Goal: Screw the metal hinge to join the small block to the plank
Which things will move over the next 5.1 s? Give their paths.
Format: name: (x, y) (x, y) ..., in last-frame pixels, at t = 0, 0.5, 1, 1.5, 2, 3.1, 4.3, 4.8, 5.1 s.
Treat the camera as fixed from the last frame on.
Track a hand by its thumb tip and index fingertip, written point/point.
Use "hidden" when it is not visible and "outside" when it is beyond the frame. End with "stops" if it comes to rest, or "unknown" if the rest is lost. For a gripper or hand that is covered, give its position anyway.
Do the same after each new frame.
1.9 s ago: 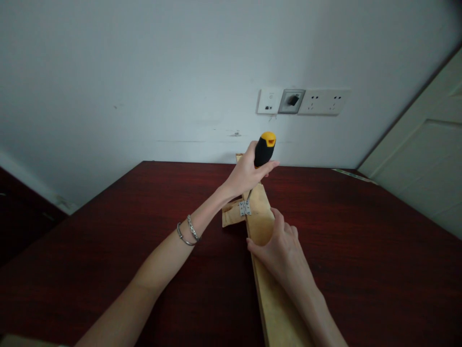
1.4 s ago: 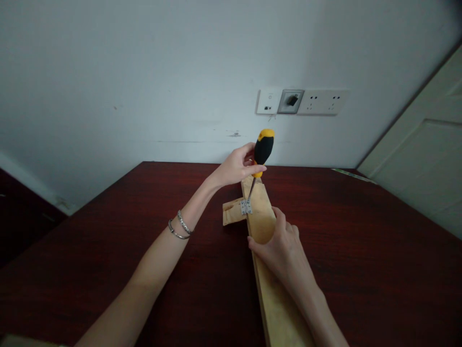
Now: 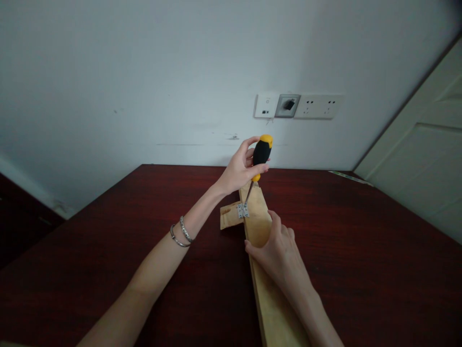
left hand: (270, 168)/(264, 145) (268, 159)/(264, 153) (275, 163)/(269, 151) (275, 167)/(265, 154) (276, 165)/(265, 153) (269, 154)/(269, 138) (274, 159)/(265, 151) (271, 155)/(265, 142) (275, 160)/(265, 154)

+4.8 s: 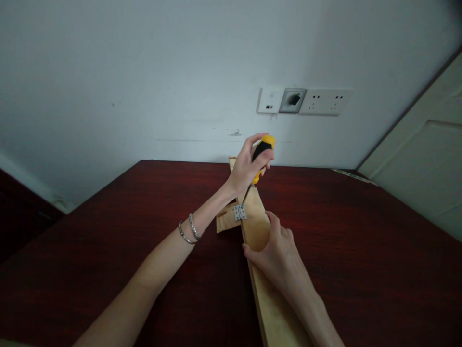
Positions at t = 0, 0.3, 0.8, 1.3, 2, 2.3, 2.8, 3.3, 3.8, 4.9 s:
left hand: (275, 152)/(269, 138) (279, 158)/(268, 151) (270, 149)/(267, 138) (269, 152)/(268, 146) (271, 152)/(270, 145) (263, 146)/(270, 138) (276, 158)/(256, 148) (254, 144)/(260, 137) (268, 152)/(256, 143) (264, 151)/(265, 142)

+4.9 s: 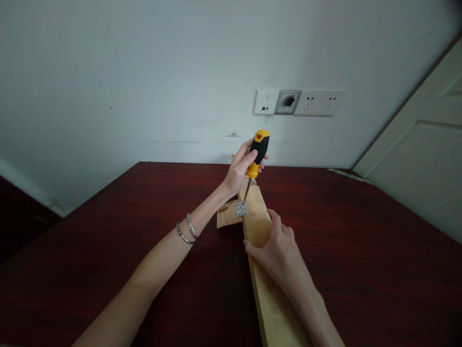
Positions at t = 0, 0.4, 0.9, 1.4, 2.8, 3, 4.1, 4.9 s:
left hand: (261, 150)/(262, 142) (273, 159)/(270, 151) (276, 158)/(263, 146) (267, 152)/(272, 143) (270, 159)/(254, 149) (267, 162)/(258, 154) (272, 160)/(259, 143) (270, 161)/(259, 144)

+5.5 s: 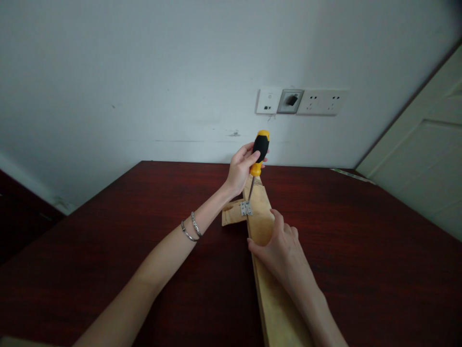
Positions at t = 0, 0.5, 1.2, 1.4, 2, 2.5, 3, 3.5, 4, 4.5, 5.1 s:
yellow and black screwdriver: (257, 163) (258, 164) (252, 163) (254, 158) (211, 175) (210, 194) (212, 199) stops
left hand: (261, 153)/(263, 146) (269, 157)/(258, 143) (266, 157)/(252, 145) (265, 151)/(251, 143) (221, 167)/(218, 166) (218, 188)/(213, 187) (221, 192)/(215, 191) (218, 192)/(213, 192) (219, 187)/(212, 186) unknown

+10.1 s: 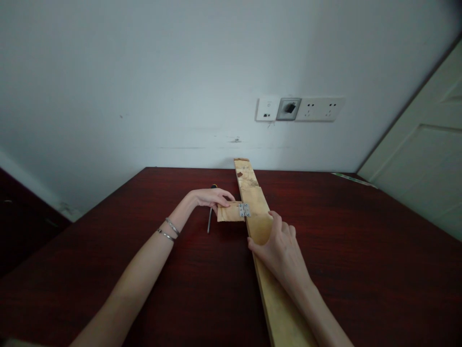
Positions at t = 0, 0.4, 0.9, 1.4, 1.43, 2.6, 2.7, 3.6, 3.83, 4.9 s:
small hinged wooden block: (230, 212) (233, 206) (249, 200) (259, 206) (259, 206) (261, 213) (261, 213) (263, 212) (260, 210) (237, 208)
left hand: (230, 208)/(235, 203) (235, 193)/(235, 194) (250, 195)/(250, 196) (259, 204)/(254, 199) (259, 204)/(254, 199) (245, 191)/(244, 194) (247, 192)/(246, 193) (270, 221)/(274, 198) (267, 217)/(269, 189) (230, 217)/(239, 191)
right hand: (254, 237)/(269, 213) (255, 237)/(269, 213) (254, 237)/(272, 209) (253, 238)/(280, 207) (254, 238)/(280, 207) (256, 239)/(278, 211) (256, 239)/(278, 211) (255, 238)/(279, 211) (254, 239)/(275, 215) (257, 239)/(270, 234)

